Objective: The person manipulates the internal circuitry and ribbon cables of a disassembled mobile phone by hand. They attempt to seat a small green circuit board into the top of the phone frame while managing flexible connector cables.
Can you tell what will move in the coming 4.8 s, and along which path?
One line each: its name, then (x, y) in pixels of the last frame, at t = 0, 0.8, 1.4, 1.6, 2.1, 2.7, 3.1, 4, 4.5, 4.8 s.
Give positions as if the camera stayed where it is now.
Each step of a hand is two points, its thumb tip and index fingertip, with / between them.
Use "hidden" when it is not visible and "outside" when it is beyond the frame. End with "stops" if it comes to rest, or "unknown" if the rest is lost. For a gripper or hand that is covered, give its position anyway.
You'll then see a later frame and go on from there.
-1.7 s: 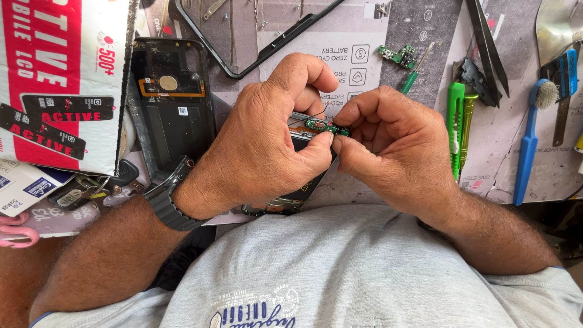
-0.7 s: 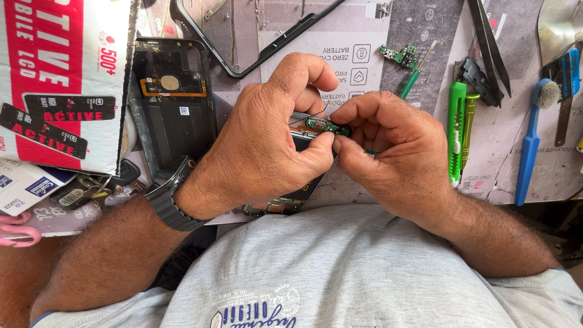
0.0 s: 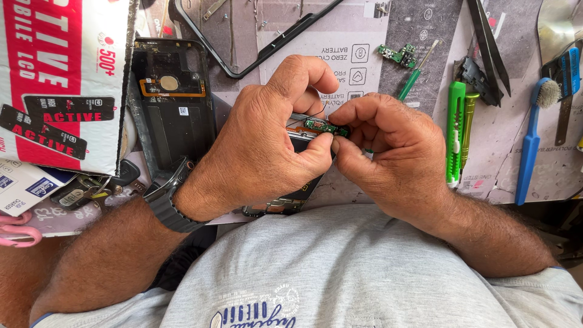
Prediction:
left hand: (323, 140)/(328, 80) (316, 143)/(321, 81) (324, 141)/(328, 78) (329, 140)/(332, 77) (326, 141)/(332, 88) (325, 138)/(335, 86) (325, 139)/(334, 90) (323, 136)/(332, 72) (319, 143)/(326, 80) (320, 144)/(324, 90)

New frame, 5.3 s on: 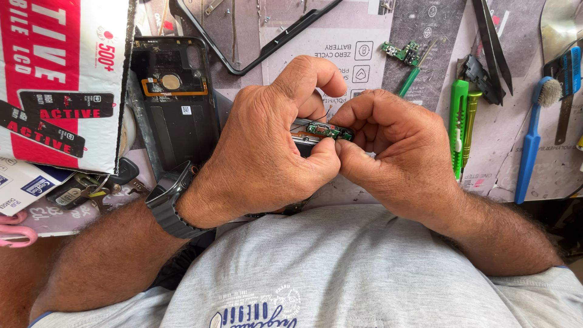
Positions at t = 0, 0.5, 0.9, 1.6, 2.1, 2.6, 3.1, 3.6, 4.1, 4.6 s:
left hand: (329, 141)/(341, 85) (324, 142)/(335, 97) (308, 139)/(326, 76) (310, 136)/(330, 74) (308, 137)/(330, 73) stops
right hand: (335, 147)/(335, 127) (334, 146)/(333, 127) (345, 151)/(343, 121) (346, 149)/(346, 130) (351, 139)/(351, 133) (354, 132)/(354, 128) (349, 136)/(356, 134) stops

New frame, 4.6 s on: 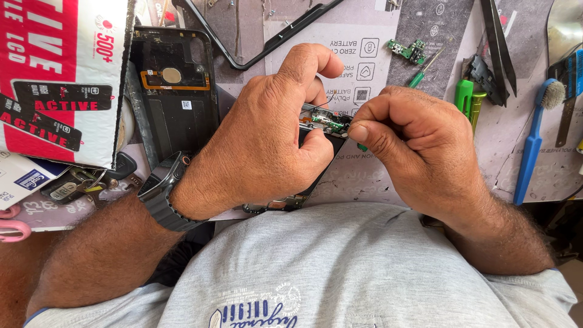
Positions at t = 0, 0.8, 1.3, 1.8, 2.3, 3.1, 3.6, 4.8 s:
left hand: (311, 130)/(332, 65) (330, 133)/(335, 68) (326, 132)/(331, 81) (328, 130)/(343, 98) (324, 133)/(335, 88) (331, 134)/(335, 93) (332, 133)/(334, 99) (331, 135)/(344, 99)
right hand: (352, 130)/(360, 130) (351, 130)/(358, 128) (350, 140)/(365, 111) (345, 141)/(348, 120) (348, 138)/(348, 119) (345, 140)/(349, 120) stops

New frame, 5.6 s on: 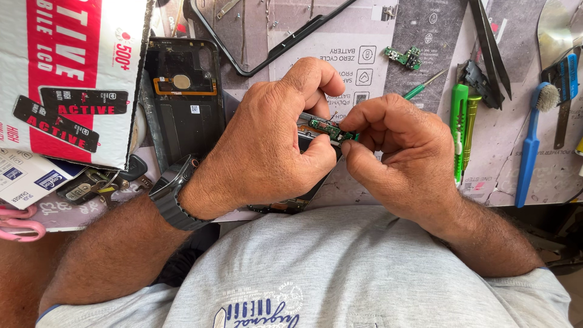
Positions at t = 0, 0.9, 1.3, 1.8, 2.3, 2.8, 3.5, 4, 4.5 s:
small green circuit board: (331, 130) (330, 130) (329, 132) (326, 129) (324, 131) (327, 131) (344, 135) (332, 125) (331, 128)
left hand: (319, 136)/(334, 91) (321, 143)/(332, 63) (325, 144)/(329, 30) (315, 142)/(331, 60) (323, 137)/(339, 64) (322, 144)/(326, 30) (335, 146)/(351, 63) (328, 135)/(331, 100) (323, 136)/(325, 119)
right hand: (351, 146)/(346, 128) (345, 126)/(348, 112) (327, 108)/(335, 105) (346, 146)/(347, 124) (351, 153)/(346, 131) (327, 116)/(335, 114) (340, 110)/(350, 109) (348, 109)/(352, 100) (346, 148)/(345, 120)

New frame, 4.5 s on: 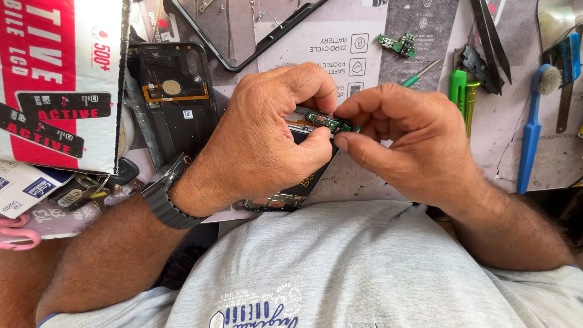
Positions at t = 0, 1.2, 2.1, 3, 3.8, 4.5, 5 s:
small green circuit board: (329, 122) (329, 124) (327, 125) (324, 123) (341, 117) stops
opened phone body with black battery: (295, 169) (294, 171) (294, 172) (292, 171) (320, 163) stops
left hand: (321, 130)/(322, 113) (320, 134)/(318, 119) (322, 134)/(317, 117) (322, 133)/(312, 121) (334, 126)/(331, 110) stops
right hand: (345, 142)/(343, 113) (343, 140)/(344, 117) (336, 137)/(339, 119) (333, 135)/(337, 116) (359, 127)/(360, 104) (359, 131)/(360, 110) (362, 121)/(364, 108)

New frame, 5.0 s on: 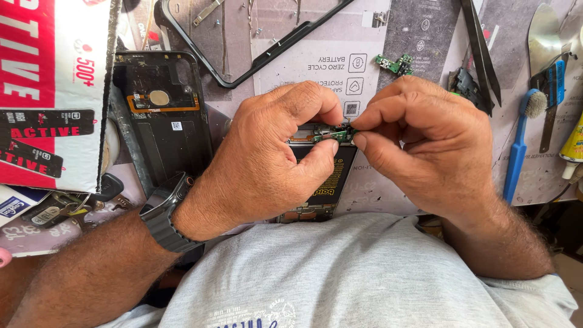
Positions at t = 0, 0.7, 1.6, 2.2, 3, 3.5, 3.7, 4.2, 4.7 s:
right hand: (359, 136)/(361, 123) (362, 140)/(364, 127) (361, 135)/(366, 128) (350, 145)/(355, 121) (347, 145)/(357, 123) (350, 150)/(352, 125) (352, 149)/(357, 127) (356, 152)/(354, 126) (359, 154)/(358, 135)

